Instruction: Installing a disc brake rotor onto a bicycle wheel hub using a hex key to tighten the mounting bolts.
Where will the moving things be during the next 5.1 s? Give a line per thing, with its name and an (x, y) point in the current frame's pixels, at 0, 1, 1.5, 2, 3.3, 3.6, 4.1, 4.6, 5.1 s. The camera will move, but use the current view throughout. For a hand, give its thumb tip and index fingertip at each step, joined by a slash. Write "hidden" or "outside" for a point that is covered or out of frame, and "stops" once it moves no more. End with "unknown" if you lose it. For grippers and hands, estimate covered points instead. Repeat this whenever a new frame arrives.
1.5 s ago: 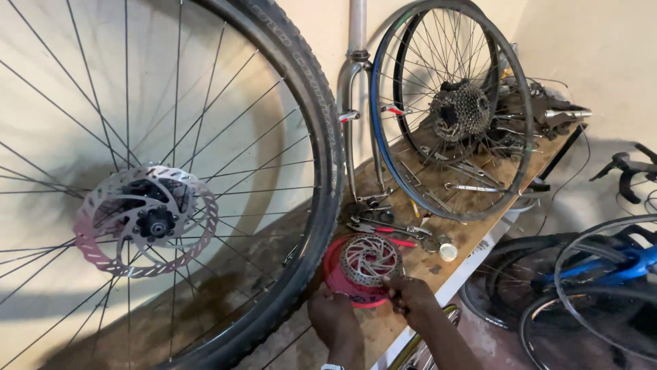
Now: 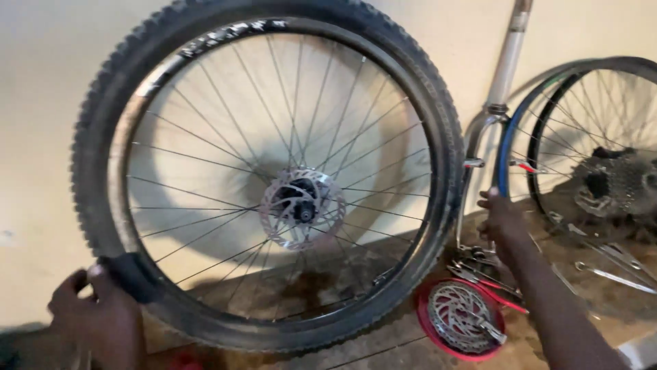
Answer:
bicycle wheel with knobby tire: (279, 187) (273, 196) (253, 239) (292, 281) (322, 286) (319, 273) (300, 195) (266, 189) (274, 195)
left hand: (100, 272)/(103, 276) (237, 252)/(231, 231) unknown
right hand: (492, 192)/(479, 202) (331, 169)/(320, 203) (249, 210)/(312, 201) (299, 259)/(313, 243) outside outside/(361, 340) (354, 192)/(339, 204) (317, 176)/(310, 186) (468, 266)/(460, 255)

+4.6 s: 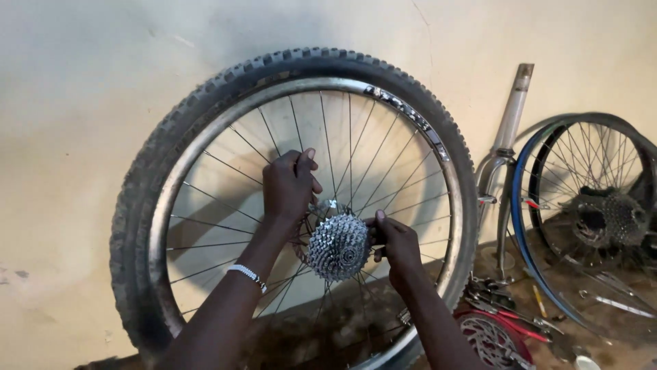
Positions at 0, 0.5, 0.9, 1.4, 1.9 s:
bicycle wheel with knobby tire: (313, 226) (283, 231) stops
small white-capped bottle: (586, 364) (586, 364) (592, 358) (590, 344) (528, 303)
left hand: (308, 154)/(314, 169) (496, 285)/(499, 283) (579, 355)/(587, 345) (605, 348)/(600, 330) (544, 303)/(529, 294)
right hand: (378, 214)/(367, 223) (522, 298)/(511, 288) outside/(607, 355) (604, 363)/(594, 335) (545, 312)/(548, 294)

